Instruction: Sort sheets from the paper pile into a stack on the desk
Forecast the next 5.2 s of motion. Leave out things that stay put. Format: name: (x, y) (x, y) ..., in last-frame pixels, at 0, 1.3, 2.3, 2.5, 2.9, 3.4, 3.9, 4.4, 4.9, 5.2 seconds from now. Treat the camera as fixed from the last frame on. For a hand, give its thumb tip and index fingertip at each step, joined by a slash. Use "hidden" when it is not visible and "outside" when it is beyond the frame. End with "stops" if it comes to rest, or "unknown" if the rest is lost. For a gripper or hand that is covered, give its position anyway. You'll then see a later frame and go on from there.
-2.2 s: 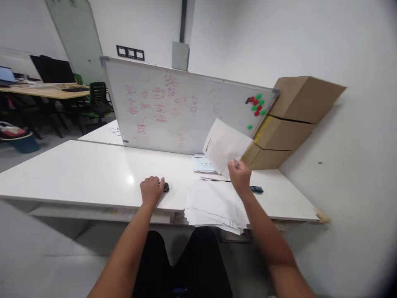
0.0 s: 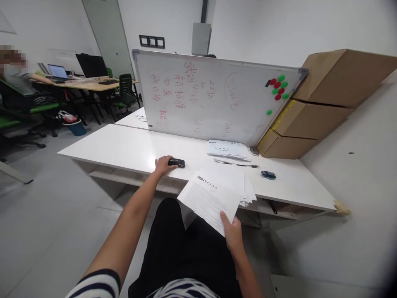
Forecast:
black stapler: (176, 163) (176, 168) (178, 171) (180, 169) (180, 166) (178, 163) stops
white printed PONY sheets: (210, 199) (187, 195) (185, 199) (187, 193) (204, 189) (215, 194) (224, 178) (223, 182) stops
left hand: (179, 165)/(174, 157) (172, 147)/(173, 153) (179, 153)/(178, 158) (179, 155)/(181, 161) (180, 164)/(175, 165) stops
right hand: (221, 210)/(221, 207) (190, 202)/(189, 201) (189, 202)/(187, 201) (198, 198)/(196, 195) (215, 193)/(214, 190) (229, 199)/(228, 197) (238, 181)/(247, 175) (226, 158)/(225, 151) (214, 154)/(218, 151) (215, 153)/(218, 152)

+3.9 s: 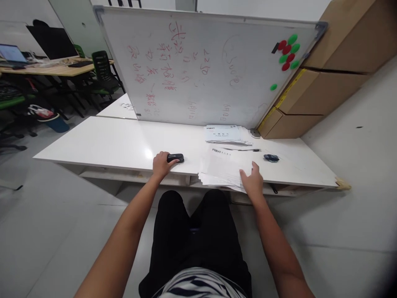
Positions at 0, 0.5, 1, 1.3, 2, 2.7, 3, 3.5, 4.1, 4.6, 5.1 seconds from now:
sheets with blank white back: (226, 134) (226, 134) (226, 134) (226, 134) (225, 134) (225, 134) (224, 133) (228, 134) (236, 137) (215, 174) (215, 172)
left hand: (177, 159)/(170, 156) (178, 159)/(170, 156) (177, 158)/(170, 156) (178, 159)/(170, 156) (178, 159)/(171, 156) (178, 158)/(170, 156) (178, 158)/(171, 156) (177, 158)/(170, 156) (179, 157)/(172, 149) (177, 193)/(190, 180) (180, 185)/(179, 194)
right hand: (241, 170)/(250, 162) (226, 145)/(224, 138) (212, 142)/(216, 138) (213, 141)/(217, 139) (216, 138)/(217, 140) (220, 145)/(215, 140) (220, 145)/(215, 140) unknown

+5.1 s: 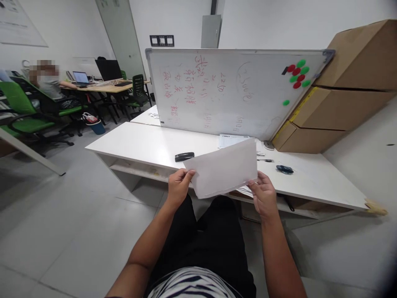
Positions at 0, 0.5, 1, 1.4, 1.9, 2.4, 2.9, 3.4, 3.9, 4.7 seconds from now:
black stapler: (184, 156) (184, 156) (184, 156) (184, 156) (184, 156) (187, 159) (185, 160) (185, 161) (187, 165) (189, 162)
sheets with blank white back: (223, 168) (232, 153) (233, 168) (228, 167) (228, 171) (220, 183) (204, 177) (198, 183) (197, 188) (196, 185)
left hand: (193, 171)/(191, 180) (203, 155)/(201, 161) (215, 163)/(211, 160) (218, 165)/(218, 166) (209, 162)/(206, 155) (187, 161)/(184, 157) (187, 164)/(184, 159) (188, 151)/(187, 157) (196, 154)/(192, 153) (187, 142)/(188, 147)
right hand: (249, 180)/(253, 173) (251, 169)/(252, 163) (246, 176)/(259, 166) (241, 170)/(243, 165) (247, 182)/(243, 182) (233, 194)/(231, 193) (216, 185)/(215, 184) (211, 188)/(211, 187) (201, 193)/(199, 196) (205, 191)/(202, 190)

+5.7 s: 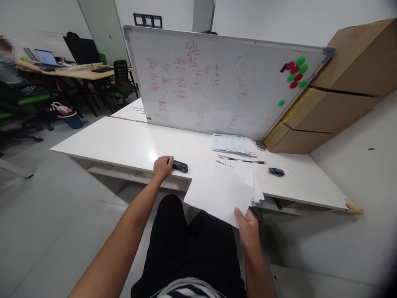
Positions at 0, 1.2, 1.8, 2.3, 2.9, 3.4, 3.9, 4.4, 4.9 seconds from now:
sheets with blank white back: (219, 192) (231, 179) (226, 180) stops
pale blue PONY sheets: (232, 144) (232, 144) (232, 144) (232, 144) (230, 144) (227, 144) (228, 138) (247, 151) (232, 185)
left hand: (172, 157)/(172, 161) (172, 157)/(172, 161) (172, 158)/(173, 160) (171, 157)/(172, 159) (172, 158)/(173, 159) (171, 158)/(172, 160) (171, 158)/(172, 161) (174, 151)/(173, 151) (212, 171)/(204, 171)
right hand: (235, 207)/(234, 199) (244, 179)/(257, 167) (219, 148)/(222, 143) (220, 148)/(222, 148) (218, 149)/(222, 147) (225, 143)/(227, 144) (232, 138)/(236, 141) (276, 153)/(275, 158) (268, 175)/(262, 172)

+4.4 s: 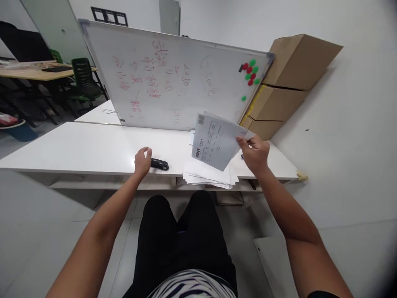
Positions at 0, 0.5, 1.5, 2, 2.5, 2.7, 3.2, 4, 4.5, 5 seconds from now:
pale blue PONY sheets: (218, 142) (208, 171) (215, 145) (210, 152) (193, 169) (202, 180) (181, 189) (173, 190) (176, 193) (174, 195)
left hand: (153, 150)/(152, 150) (187, 159)/(181, 161) (208, 148)/(205, 142) (206, 164)/(203, 162) (197, 184)/(193, 178) (173, 174)/(160, 158) (159, 166)/(158, 161) (156, 162)/(158, 162) (170, 155)/(166, 155) (171, 158)/(167, 158)
right hand: (238, 138)/(239, 144) (233, 157)/(230, 155) (227, 148)/(231, 138) (216, 164)/(219, 158) (204, 194)/(202, 186) (212, 198)/(210, 193) (195, 198)/(193, 194) (189, 195)/(186, 192) (188, 197)/(184, 195) (183, 200)/(179, 199)

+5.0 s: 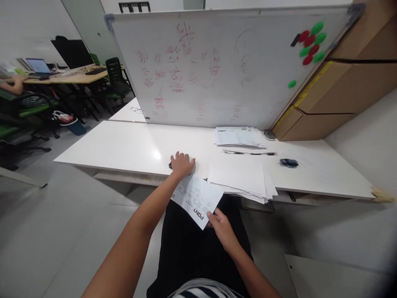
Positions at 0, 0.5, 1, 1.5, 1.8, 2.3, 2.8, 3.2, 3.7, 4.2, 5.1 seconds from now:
black stapler: (178, 166) (178, 166) (177, 166) (182, 170) (183, 168) (184, 159) stops
pale blue PONY sheets: (197, 199) (196, 196) (198, 195) (203, 189) (238, 186) (252, 177) (242, 178) stops
left hand: (194, 159)/(190, 158) (193, 159)/(188, 158) (191, 159)/(187, 158) (180, 160)/(181, 156) (185, 172)/(182, 159) (185, 162)/(178, 157) stops
right hand: (207, 211)/(203, 207) (209, 226)/(209, 208) (209, 218)/(207, 207) (227, 198)/(233, 180) (273, 192)/(271, 179) (273, 184)/(274, 181) (239, 149)/(239, 140) (233, 145)/(230, 141) stops

